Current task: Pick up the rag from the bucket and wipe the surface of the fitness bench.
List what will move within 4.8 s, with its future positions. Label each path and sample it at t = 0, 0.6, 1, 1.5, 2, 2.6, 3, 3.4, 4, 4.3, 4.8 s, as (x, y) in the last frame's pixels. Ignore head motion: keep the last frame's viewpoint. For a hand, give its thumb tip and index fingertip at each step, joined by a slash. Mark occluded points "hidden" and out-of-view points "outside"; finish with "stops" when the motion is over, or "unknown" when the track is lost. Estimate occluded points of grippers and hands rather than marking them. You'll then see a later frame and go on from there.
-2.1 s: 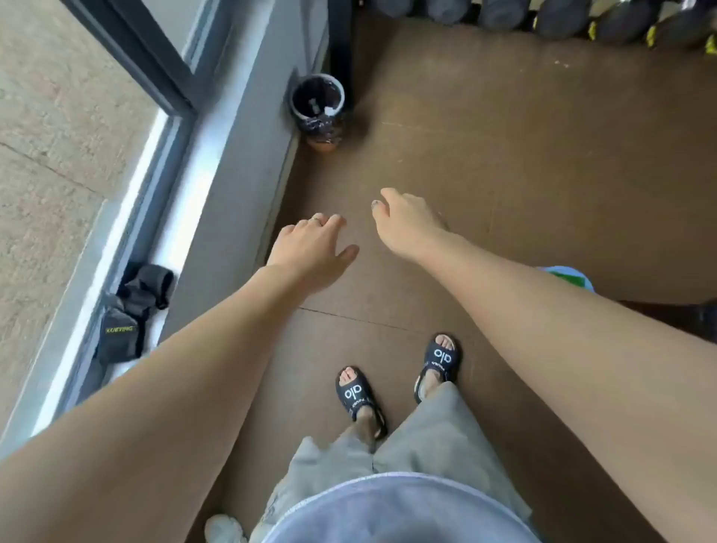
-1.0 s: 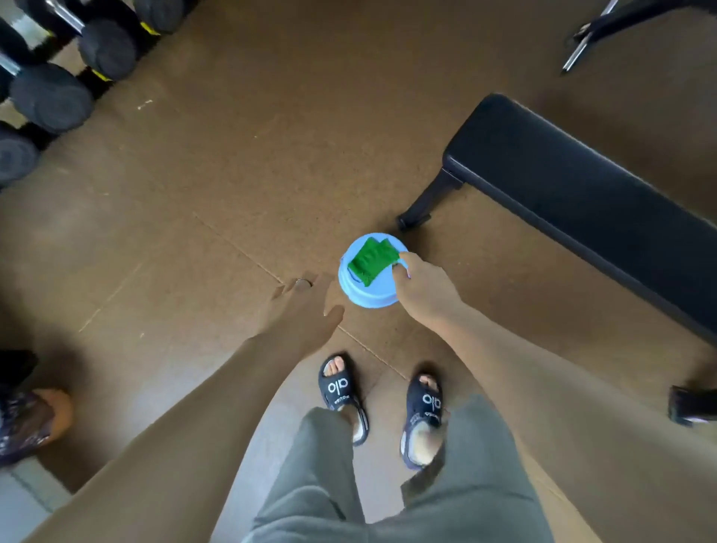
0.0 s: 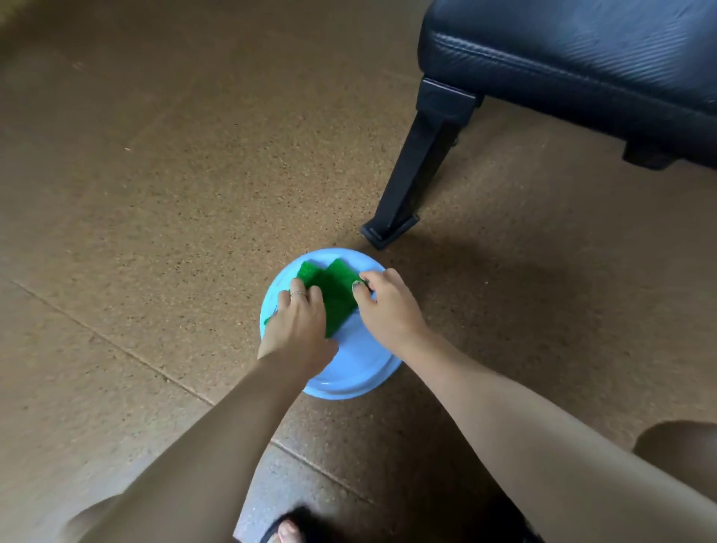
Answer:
green rag: (329, 293) (393, 130) (595, 9) (588, 16) (574, 10) (573, 8) (558, 22) (545, 3) (527, 6) outside (473, 19)
left hand: (328, 335)/(313, 300) (372, 79)/(382, 98) (628, 37)/(598, 30) (615, 31)/(569, 49) outside (609, 2)/outside (600, 8)/outside outside outside outside (499, 3)/outside
right hand: (357, 286)/(360, 285) (545, 58)/(549, 26) (685, 44)/(673, 29) (670, 57)/(669, 37) (666, 55)/(667, 33) (672, 51)/(670, 33) outside outside outside outside outside

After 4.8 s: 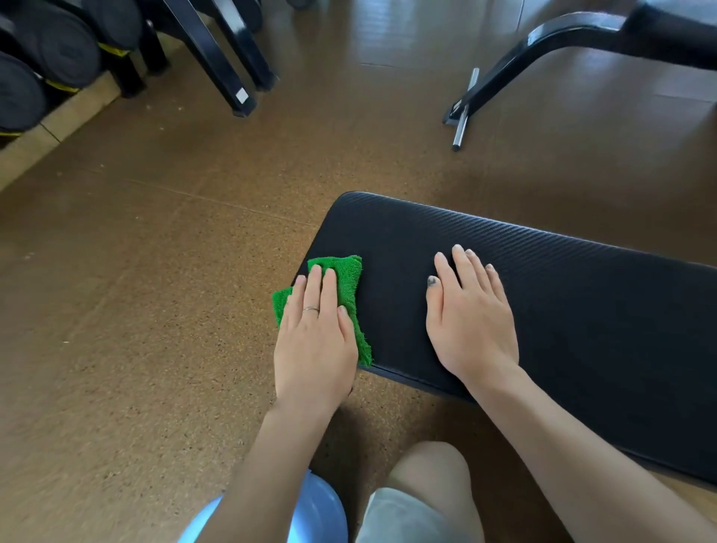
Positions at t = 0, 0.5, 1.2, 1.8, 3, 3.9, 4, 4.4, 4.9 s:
green rag: (325, 305) (332, 247) (385, 331) (425, 330) (362, 284) (406, 213) (410, 213) (374, 208) (354, 271)
left hand: (338, 306)/(325, 272) (325, 238)/(311, 224) (425, 337)/(382, 318) (317, 340)/(281, 322) (294, 322)/(279, 310) (290, 326)/(280, 310) (291, 324)/(279, 310) (292, 324)/(280, 311) (288, 320)/(290, 306)
right hand: (438, 279)/(445, 257) (440, 278)/(445, 254) (442, 272)/(442, 249) (417, 379)/(394, 328) (358, 302)/(330, 286) (405, 201)/(407, 193) (410, 202)/(416, 193) (361, 223)/(368, 207) (345, 298)/(332, 266)

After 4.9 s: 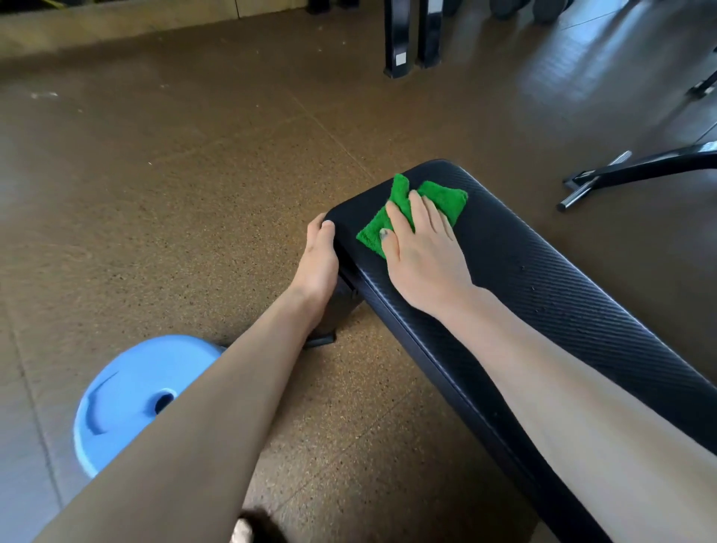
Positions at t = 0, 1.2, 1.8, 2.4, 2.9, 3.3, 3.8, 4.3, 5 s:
green rag: (411, 216) (341, 209) (490, 313) (495, 346) (501, 292) (470, 333) (482, 346) (511, 330) (513, 365)
left hand: (332, 217)/(339, 215) (309, 244)/(347, 242) (352, 253)/(325, 234) (377, 275)/(334, 258) (551, 313)/(553, 262) (499, 364)/(500, 318) (526, 371)/(526, 328) (551, 358)/(568, 321) (556, 404)/(583, 369)
right hand: (389, 231)/(394, 203) (320, 229)/(323, 214) (476, 322)/(482, 289) (475, 364)/(474, 319) (587, 317)/(600, 288) (574, 330)/(589, 301) (576, 329)/(587, 300) (605, 378)/(610, 343) (622, 386)/(632, 358)

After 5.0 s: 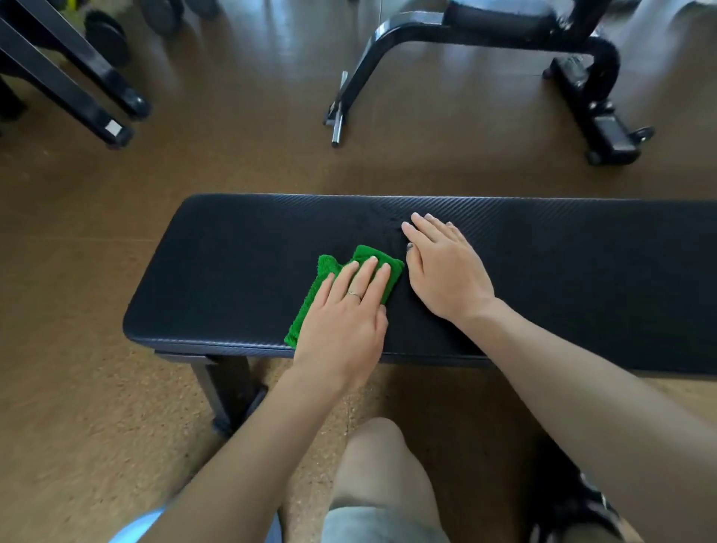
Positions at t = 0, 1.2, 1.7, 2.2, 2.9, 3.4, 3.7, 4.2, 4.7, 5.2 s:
green rag: (344, 298) (311, 252) (330, 224) (363, 232) (407, 283) (404, 277) (386, 328) (436, 325) (405, 312) (423, 261)
left hand: (382, 296)/(382, 259) (338, 246)/(332, 221) (358, 220)/(354, 192) (396, 230)/(390, 199) (445, 292)/(443, 251) (439, 284)/(439, 250) (399, 359)/(414, 313) (463, 353)/(457, 303) (436, 304)/(417, 277) (441, 244)/(428, 217)
right hand: (414, 246)/(408, 222) (417, 238)/(413, 219) (415, 238)/(413, 219) (473, 251)/(473, 222) (478, 250)/(475, 230) (478, 245)/(476, 229) (479, 244)/(476, 228) (483, 240)/(478, 227) (479, 243)/(478, 228) (514, 258)/(508, 230)

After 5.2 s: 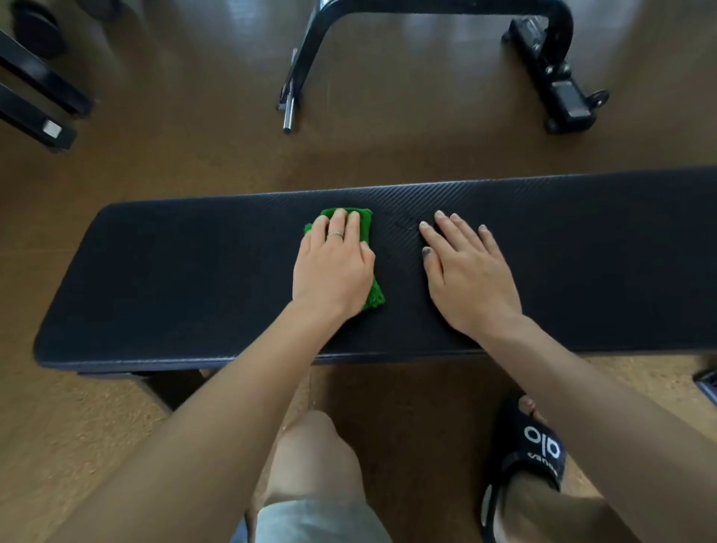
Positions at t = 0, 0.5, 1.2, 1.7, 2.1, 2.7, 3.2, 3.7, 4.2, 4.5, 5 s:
green rag: (344, 256) (344, 268) (290, 212) (394, 300) (400, 238) (417, 256) (442, 272) (469, 307) (485, 306) (414, 230) (391, 207)
left hand: (358, 238)/(348, 210) (358, 248)/(354, 220) (292, 191)/(285, 191) (414, 299)/(416, 257) (420, 232)/(411, 199) (442, 248)/(436, 210) (470, 253)/(458, 222) (506, 286)/(482, 252) (519, 283)/(494, 251) (428, 201)/(415, 178) (398, 176)/(386, 175)
right hand: (429, 248)/(427, 218) (427, 247)/(426, 216) (431, 243)/(427, 214) (456, 232)/(457, 216) (451, 232)/(455, 216) (499, 244)/(499, 221) (503, 238)/(500, 218) (534, 244)/(522, 218) (526, 240)/(516, 211) (504, 216)/(497, 192) (504, 213)/(495, 191)

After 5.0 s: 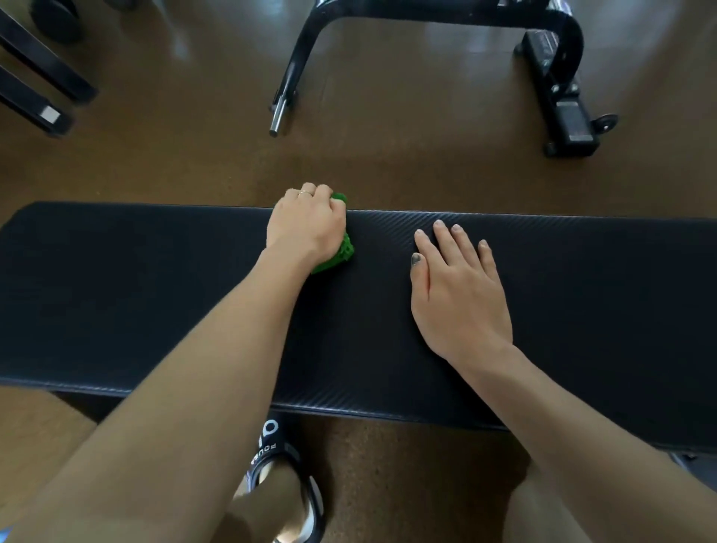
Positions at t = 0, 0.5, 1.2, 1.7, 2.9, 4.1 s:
green rag: (320, 232) (354, 271) (411, 253) (438, 277) (492, 346) (469, 398)
left hand: (325, 200)/(322, 197) (374, 245)/(371, 216) (439, 232)/(436, 204) (465, 255)/(465, 224) (532, 338)/(526, 289) (497, 406)/(485, 353)
right hand: (421, 257)/(424, 228) (424, 258)/(426, 232) (506, 250)/(506, 218) (510, 248)/(512, 221) (587, 273)/(585, 240) (610, 288)/(606, 257)

